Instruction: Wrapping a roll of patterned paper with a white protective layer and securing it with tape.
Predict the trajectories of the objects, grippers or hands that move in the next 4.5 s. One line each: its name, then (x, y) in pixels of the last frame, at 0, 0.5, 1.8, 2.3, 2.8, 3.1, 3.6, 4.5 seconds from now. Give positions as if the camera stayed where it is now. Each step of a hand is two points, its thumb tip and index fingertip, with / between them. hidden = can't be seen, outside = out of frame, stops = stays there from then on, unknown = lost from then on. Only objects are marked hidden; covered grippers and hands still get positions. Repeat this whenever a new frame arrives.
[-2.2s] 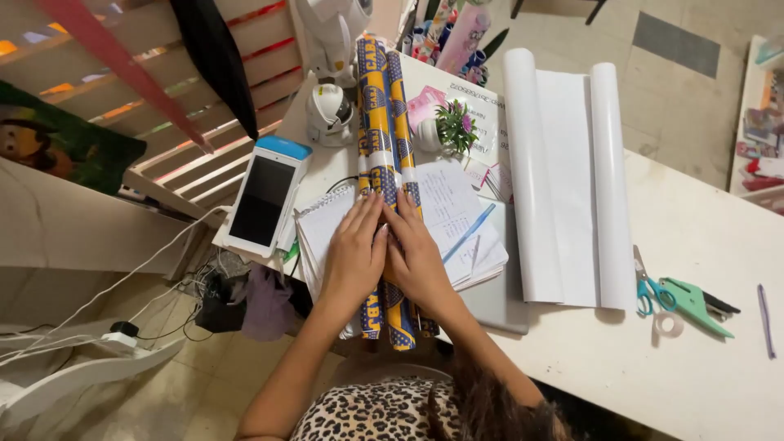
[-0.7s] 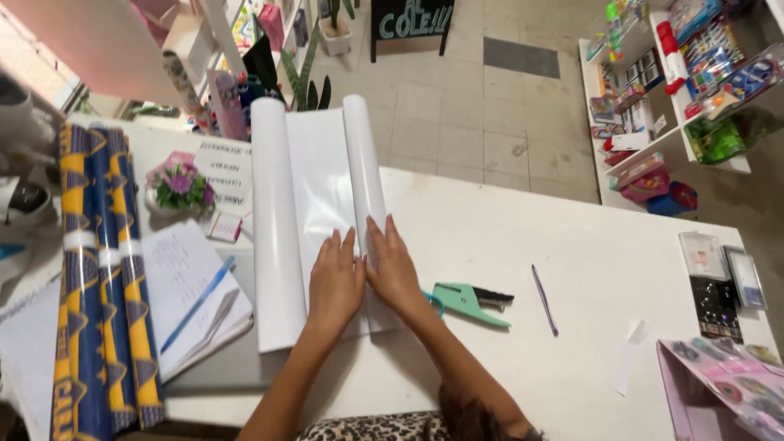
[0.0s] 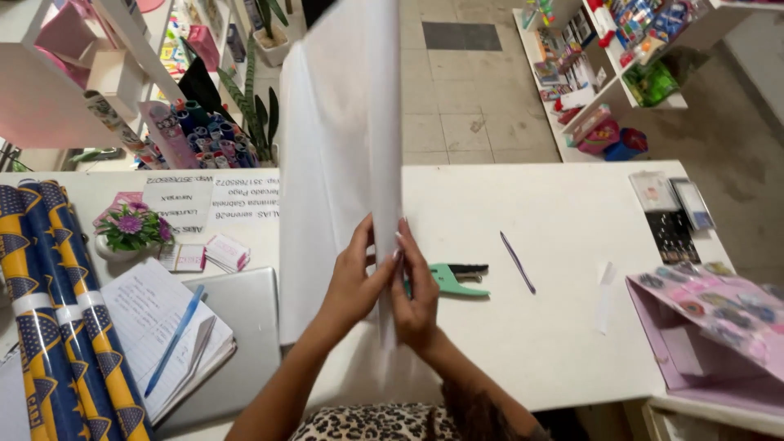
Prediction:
blue and yellow patterned wrapping paper with white back: (349, 178) (435, 259) (411, 244) (411, 254) (417, 262) (424, 269) (420, 290) (419, 258)
left hand: (402, 254)/(378, 210) (399, 316)/(424, 288) (361, 226)/(359, 197) (358, 265)/(376, 236) (396, 299)/(420, 243) (414, 312)/(416, 255) (402, 290)/(393, 272) (385, 237)/(374, 213)
right hand: (398, 269)/(401, 235) (451, 272)/(440, 258) (434, 240)/(435, 216) (453, 257)/(453, 246) (427, 292)/(431, 242) (421, 279)/(431, 232) (432, 305)/(429, 258) (435, 270)/(449, 221)

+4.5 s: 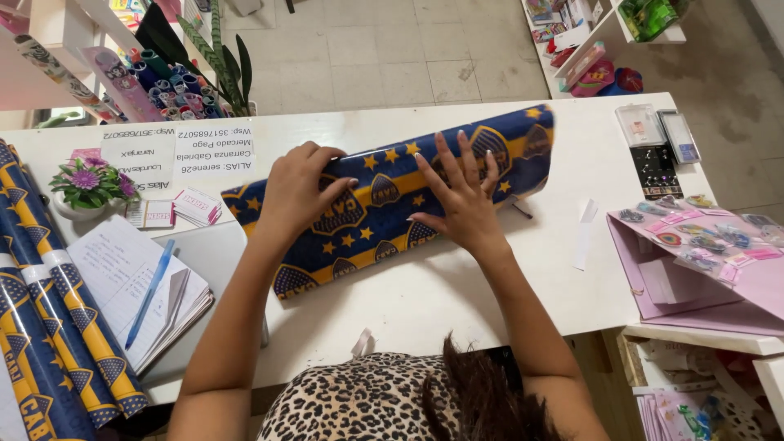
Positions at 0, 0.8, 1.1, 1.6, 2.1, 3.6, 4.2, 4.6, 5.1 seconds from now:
blue and yellow patterned wrapping paper with white back: (390, 200) (387, 207) (378, 171) (375, 198) (386, 219) (392, 170) (384, 191) (395, 182) (384, 194)
left hand: (353, 179)/(341, 155) (361, 189)/(356, 164) (369, 192)/(375, 193) (342, 250)/(349, 236) (335, 232)/(336, 194) (279, 203)/(272, 194) (244, 181)/(253, 174) (280, 191)/(281, 199) (275, 202)/(234, 164)
right hand: (407, 211)/(417, 157) (405, 221)/(415, 158) (448, 184)/(451, 173) (426, 237)/(419, 219) (418, 252)/(423, 215) (496, 174)/(480, 164) (412, 224)/(399, 190) (417, 186)/(412, 170) (404, 235)/(401, 205)

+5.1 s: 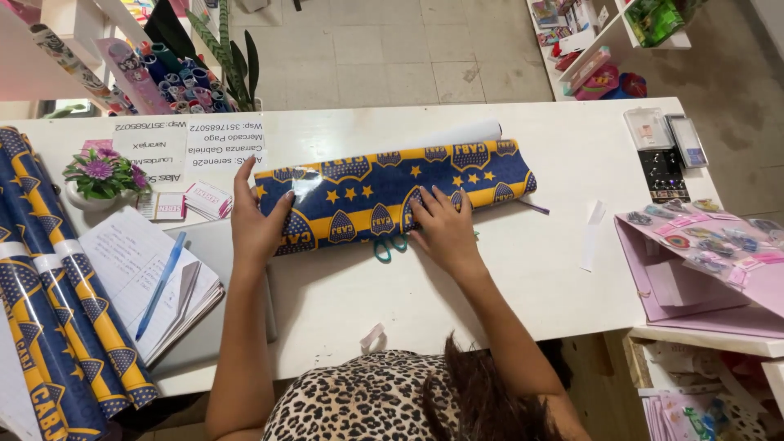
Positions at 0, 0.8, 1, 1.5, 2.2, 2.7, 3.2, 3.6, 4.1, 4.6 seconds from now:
blue and yellow patterned wrapping paper with white back: (394, 191) (412, 179) (411, 186) (417, 196) (414, 192) (396, 164) (392, 165) (391, 173) (392, 204) (393, 213)
left hand: (287, 196)/(247, 158) (285, 175)/(240, 131) (365, 262)/(367, 191) (336, 189)/(348, 173) (350, 187)/(352, 177) (348, 174)/(357, 164) (343, 163)/(352, 152) (344, 147)/(349, 139) (364, 245)/(378, 216) (385, 236)/(390, 225)
right hand: (412, 233)/(410, 202) (430, 214)/(419, 197) (424, 216)/(413, 203) (488, 193)/(480, 171) (491, 176)/(483, 160) (419, 212)/(417, 188) (413, 191)/(404, 162) (420, 192)/(413, 177) (421, 251)/(411, 219) (422, 256)/(412, 226)

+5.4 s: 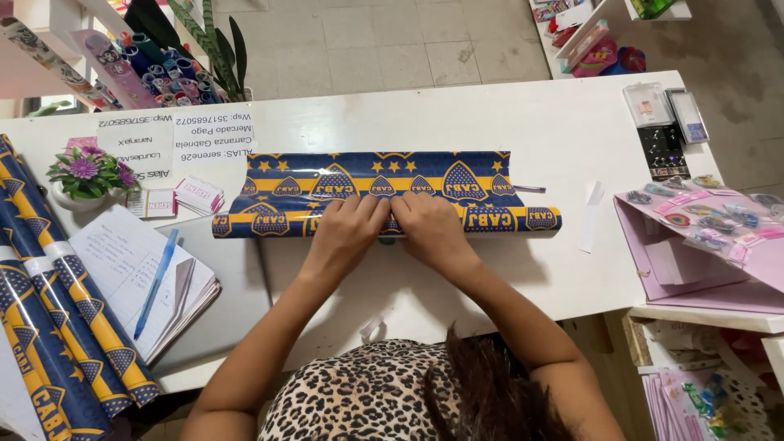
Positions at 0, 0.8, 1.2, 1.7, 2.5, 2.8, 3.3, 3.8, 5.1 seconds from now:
blue and yellow patterned wrapping paper with white back: (385, 202) (394, 217) (390, 220) (383, 225) (385, 206) (382, 219) (383, 209) (384, 222) (388, 231)
left hand: (379, 212)/(380, 210) (360, 238)/(358, 231) (365, 230)/(369, 225) (347, 236)/(345, 229) (378, 221)/(369, 211) (373, 235)/(358, 214) (369, 214)/(365, 205) (375, 230)/(368, 217) (380, 236)/(369, 225)
right hand: (411, 226)/(398, 208) (421, 249)/(420, 228) (422, 257)/(414, 231) (422, 244)/(419, 228) (420, 208)/(419, 203) (422, 232)/(433, 210) (428, 215)/(427, 197) (426, 225)/(426, 220) (415, 226)/(416, 218)

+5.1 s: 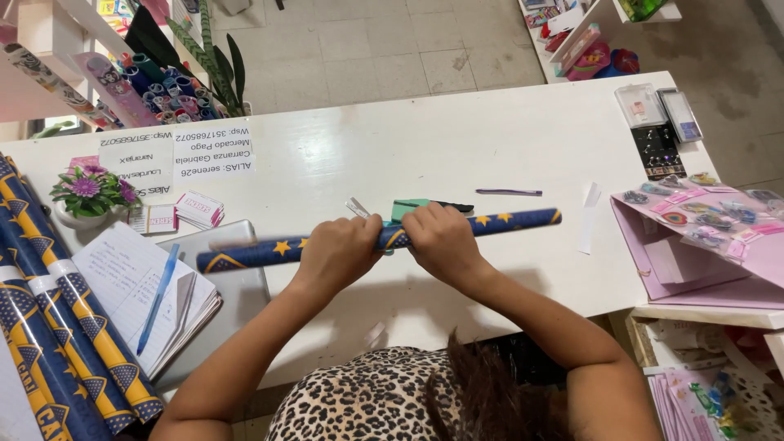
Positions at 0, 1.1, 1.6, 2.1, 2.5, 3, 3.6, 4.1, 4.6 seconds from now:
blue and yellow patterned wrapping paper with white back: (385, 239) (388, 244) (395, 237) (397, 228) (426, 232) (532, 241) (572, 182) (574, 177) (464, 178)
small white paper strip: (588, 217) (588, 217) (588, 217) (588, 217) (588, 217) (588, 217) (600, 193) (555, 205) (483, 197)
left hand: (377, 243)/(366, 233) (380, 265)/(368, 251) (384, 253)/(372, 238) (377, 240)/(374, 224) (420, 243)/(419, 218) (508, 257)/(520, 223) (572, 195)/(568, 170) (567, 193)/(580, 162) (458, 195)/(461, 165)
right hand: (412, 233)/(412, 224) (418, 224)/(413, 226) (429, 237)/(424, 221) (432, 225)/(434, 216) (455, 225)/(457, 212) (560, 232)/(564, 213) (580, 222)/(597, 195) (569, 215)/(567, 210) (492, 206)/(492, 194)

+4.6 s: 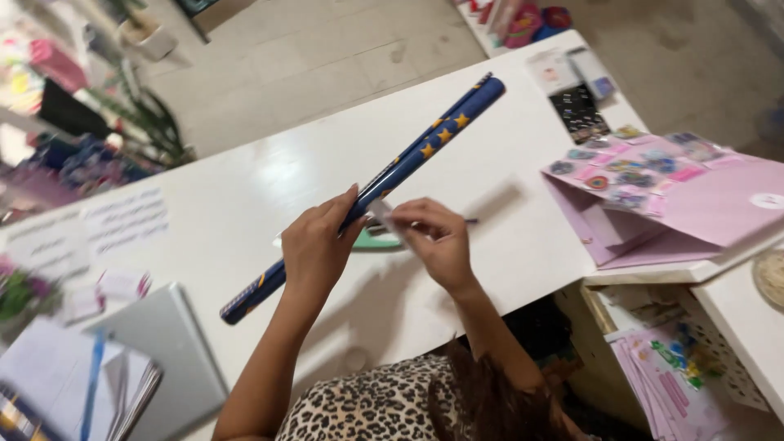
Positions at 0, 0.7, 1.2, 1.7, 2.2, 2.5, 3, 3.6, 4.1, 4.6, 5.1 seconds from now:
blue and yellow patterned wrapping paper with white back: (364, 201) (266, 252) (289, 247) (282, 267) (278, 274) (282, 269) (277, 276) (290, 258) (285, 251) (291, 262) (302, 242)
small white paper strip: (383, 217) (271, 272) (286, 247) (281, 271) (279, 282) (283, 276) (278, 281) (291, 260) (287, 255) (292, 266) (302, 244)
left hand: (363, 218)/(355, 189) (265, 264)/(252, 244) (285, 271)/(276, 238) (280, 291)/(280, 253) (261, 290)/(291, 260) (263, 282)/(298, 252) (256, 280)/(301, 282) (280, 270)/(297, 250) (260, 265)/(295, 254) (264, 267)/(309, 276) (284, 259)/(300, 256)
right hand: (393, 225)/(387, 215) (268, 264)/(246, 252) (291, 262)/(270, 258) (297, 278)/(324, 257) (305, 286)/(297, 278) (301, 274)/(296, 271) (286, 283)/(280, 278) (308, 260)/(306, 253) (305, 258)/(316, 253) (306, 269)/(317, 257) (307, 252)/(308, 224)

